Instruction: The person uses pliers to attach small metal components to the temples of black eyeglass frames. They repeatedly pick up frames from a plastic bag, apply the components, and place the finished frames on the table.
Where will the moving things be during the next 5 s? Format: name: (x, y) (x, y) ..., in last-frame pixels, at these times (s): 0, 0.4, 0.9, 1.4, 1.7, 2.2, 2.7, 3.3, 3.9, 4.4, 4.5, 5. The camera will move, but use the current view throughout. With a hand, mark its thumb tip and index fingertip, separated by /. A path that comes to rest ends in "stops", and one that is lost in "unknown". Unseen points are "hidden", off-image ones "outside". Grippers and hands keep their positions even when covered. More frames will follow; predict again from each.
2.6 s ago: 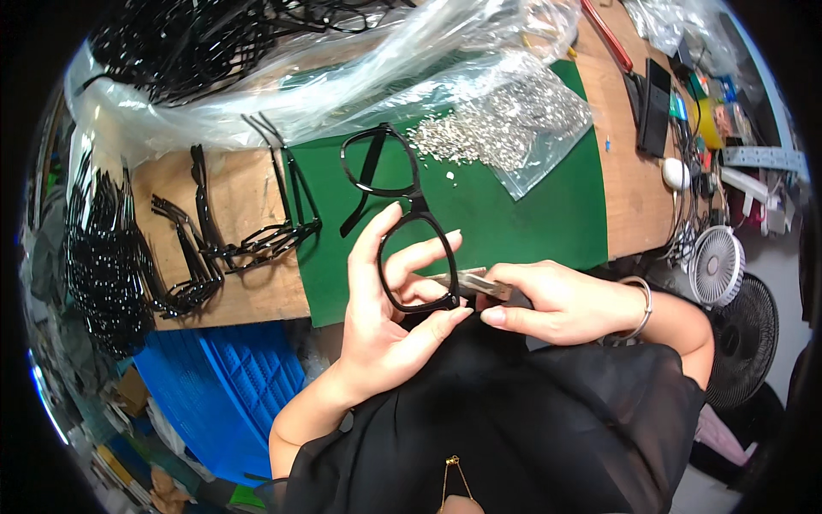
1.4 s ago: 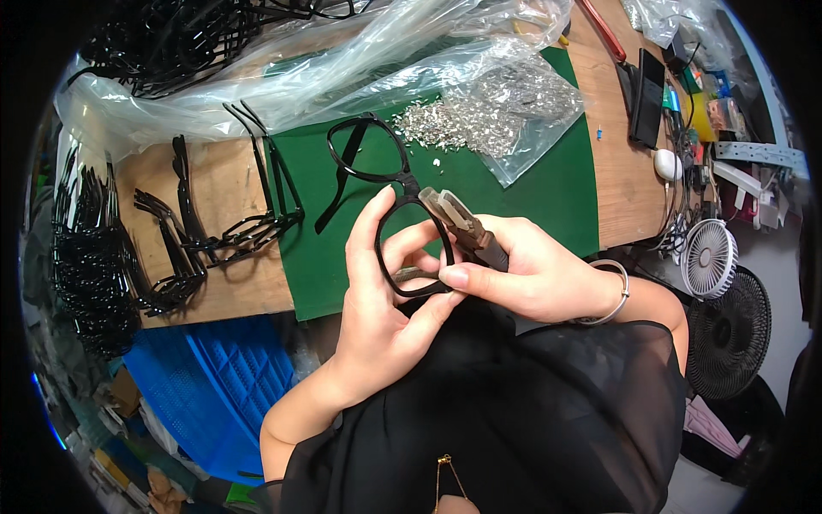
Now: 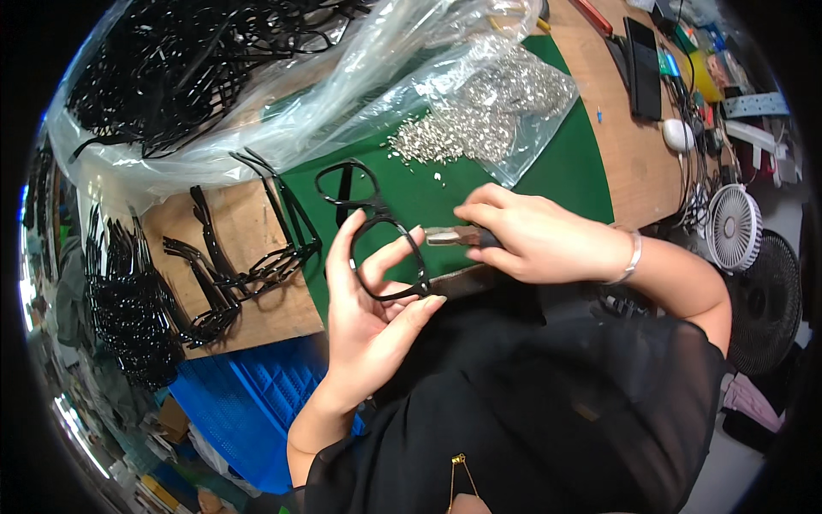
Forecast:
metal pliers: (465, 236) (461, 209) (435, 186) (461, 222) (448, 223) (456, 311) (453, 320) (458, 261) (454, 241) (474, 251) (475, 241) (466, 202)
black eyeglass frame: (378, 209) (394, 291) (419, 305) (418, 299) (424, 303) (398, 343) (408, 349) (305, 277) hidden hidden hidden hidden
black eyeglass frame: hidden hidden hidden hidden hidden hidden hidden hidden hidden (281, 37) (263, 71) (393, 266)
left hand: (435, 300)/(362, 212) (430, 356)/(370, 284) (435, 324)/(432, 312) (456, 312)/(421, 271) (454, 323)/(425, 275) (423, 376)/(417, 325) (428, 361)/(429, 336) (326, 294)/(325, 265) (306, 94)/(271, 62) (269, 5)/(289, 14) (220, 57)/(251, 60) (428, 354)/(363, 277)
right hand: (478, 259)/(468, 224) (475, 225)/(469, 192) (452, 200)/(457, 187) (422, 264)/(433, 257) (421, 273)/(431, 267) (463, 328)/(452, 307) (456, 310)/(459, 301) (462, 275)/(458, 257) (455, 256)/(454, 241) (472, 258)/(466, 242) (480, 253)/(470, 237) (481, 221)/(478, 201)

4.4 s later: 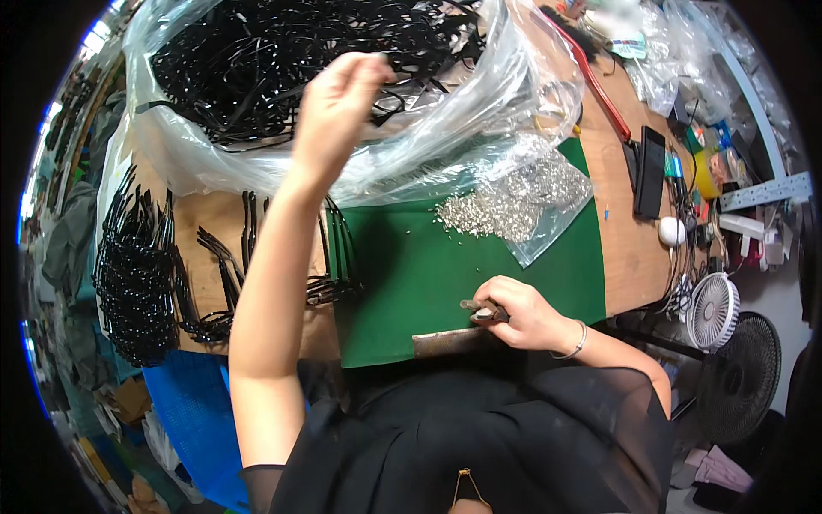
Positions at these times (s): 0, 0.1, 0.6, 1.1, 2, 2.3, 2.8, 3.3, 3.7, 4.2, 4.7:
metal pliers: (487, 311) (489, 303) (485, 271) (470, 262) (525, 289) (508, 301) (484, 358) (490, 305) (451, 272) (473, 241) (470, 253)
black eyeglass frame: (383, 98) (374, 126) (430, 309) (395, 300) (460, 258) (450, 266) (438, 279) (439, 261) (408, 338) (430, 372) (452, 354)
left hand: (384, 68)/(392, 79) (345, 99)/(364, 112) (446, 384)/(403, 314) (447, 408)/(351, 299) (503, 331)/(443, 263) (486, 352)/(426, 268) (468, 368)/(413, 279) (460, 354)/(415, 263) (416, 415)/(379, 331) (432, 384)/(435, 383) (462, 374)/(457, 333)
right hand: (484, 317)/(482, 302) (491, 313)/(486, 299) (495, 288)/(495, 272) (483, 275)/(489, 268) (498, 319)/(498, 310) (492, 342)/(482, 333) (488, 380)/(498, 356) (492, 331)/(488, 310) (470, 284)/(467, 250) (484, 260)/(488, 249) (483, 264)/(486, 253)

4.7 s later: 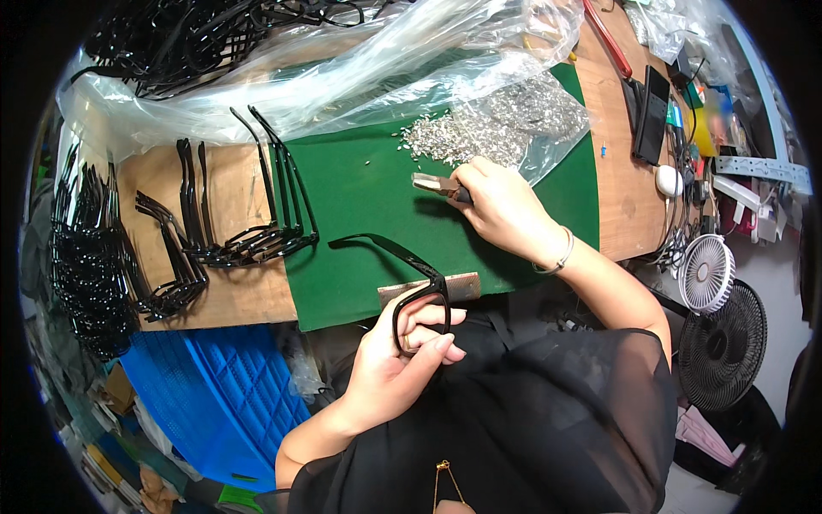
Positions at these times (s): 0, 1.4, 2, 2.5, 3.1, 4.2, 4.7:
metal pliers: (444, 188) (492, 237) (488, 232) (506, 279) (449, 334) (466, 239) (461, 216)
black eyeglass frame: (428, 315) (449, 304) (447, 311) (414, 338) (402, 358) hidden hidden
stack of black eyeglass frames: (254, 242) (254, 242) (254, 242) (254, 242) (254, 242) (218, 282) hidden
left hand: (441, 340)/(432, 288) (469, 335)/(444, 278) (472, 341)/(448, 281) (437, 373)/(422, 308) (416, 370)/(420, 348) (217, 294)/(211, 261) (194, 276)/(184, 242)
right hand: (461, 200)/(465, 187) (448, 271)/(455, 265) (452, 279)/(455, 268) (470, 313)/(469, 278) (448, 334)/(459, 310) (451, 262)/(457, 247) (445, 243)/(453, 232)

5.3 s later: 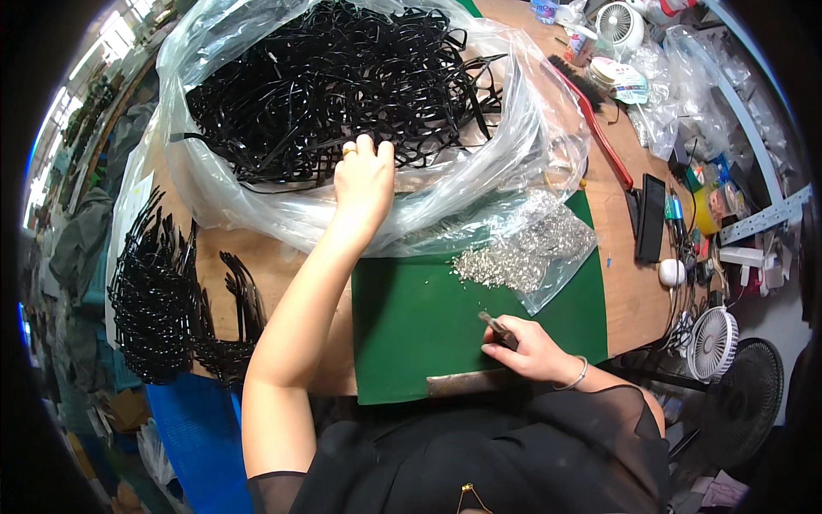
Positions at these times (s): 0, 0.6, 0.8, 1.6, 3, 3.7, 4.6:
metal pliers: (501, 332) (459, 324) (479, 335) (490, 304) (485, 379) (480, 375) (476, 308)
black eyeglass frame: hidden (383, 305) (400, 327) (404, 316) (433, 323) (439, 316) (442, 371)
left hand: (390, 164)/(385, 153) (381, 361)/(360, 328) (416, 380)/(380, 337) (454, 386)/(383, 321) (461, 402)/(405, 323) (461, 385)/(422, 312) (452, 400)/(448, 378)
right hand: (487, 352)/(489, 340) (480, 330)/(472, 301) (494, 343)/(489, 311) (497, 321)/(498, 312) (486, 400)/(487, 390) (485, 395)/(497, 379) (492, 316)/(493, 305)

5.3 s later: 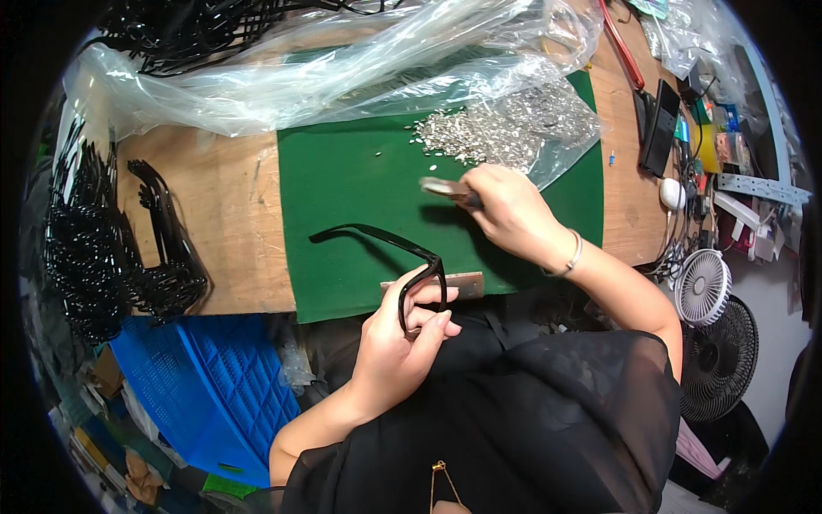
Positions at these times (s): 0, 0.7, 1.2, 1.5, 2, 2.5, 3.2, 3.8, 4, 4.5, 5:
metal pliers: (453, 191) (475, 233) (446, 327) (451, 265) (406, 208) (450, 228) (443, 192) (480, 241) (461, 223) (452, 319) (438, 333)
black eyeglass frame: (425, 293) (424, 303) (403, 351) (395, 300) (365, 299) (431, 270) (389, 302) (423, 299) (421, 301) (391, 340) (395, 358)
left hand: (442, 316)/(428, 270) (448, 338)/(433, 279) (423, 387)/(422, 338) (413, 335)/(404, 289) (388, 320)/(378, 283) (438, 293)/(430, 253) (412, 332)/(397, 277) (450, 321)/(420, 274) (446, 327)/(420, 275) (409, 381)/(409, 330) (403, 375)/(414, 344)
right hand: (467, 208)/(474, 195) (442, 278)/(441, 264) (452, 333)/(446, 314) (462, 278)/(458, 261) (426, 206)/(414, 173) (467, 232)/(459, 190) (462, 209)/(466, 193) (431, 268)/(439, 262) (424, 268)/(430, 266) (451, 337)/(447, 309) (439, 331)/(433, 308)

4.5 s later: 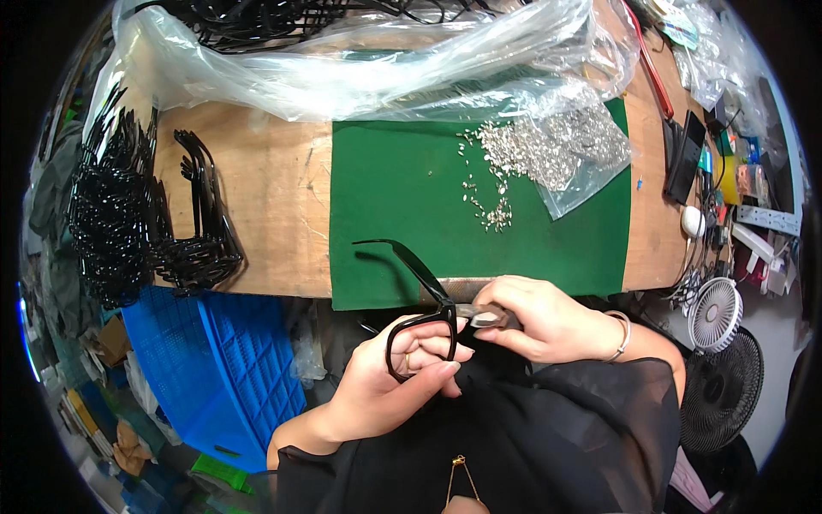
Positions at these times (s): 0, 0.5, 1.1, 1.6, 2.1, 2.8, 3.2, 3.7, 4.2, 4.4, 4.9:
metal pliers: (488, 316) (473, 328) (468, 262) (495, 265) (474, 249) (498, 247) (483, 237) (511, 252) (519, 213) (494, 221) (473, 216)
black eyeglass frame: (426, 332) (428, 350) (329, 212) (300, 245) stops
black eyeglass frame: hidden hidden hidden hidden hidden hidden outside (213, 55) (421, 202) (413, 216) (437, 214)
left hand: (444, 371)/(449, 321) (435, 367)/(451, 336) (330, 231)/(337, 205) outside (287, 14)/outside (313, 20)/(322, 14) (361, 26)/(394, 21) (175, 155)/(211, 84) (345, 261)/(333, 211) (424, 323)/(364, 243) (480, 332)/(386, 210)
right hand: (485, 333)/(484, 306) (473, 327)/(471, 303) (478, 282)/(483, 265) (488, 275)/(487, 260) (475, 267)/(481, 254) (480, 261)/(487, 249) (479, 257)/(482, 243) (520, 262)/(513, 243) (527, 236)/(528, 221) (503, 236)/(506, 223) (490, 237)/(498, 222)

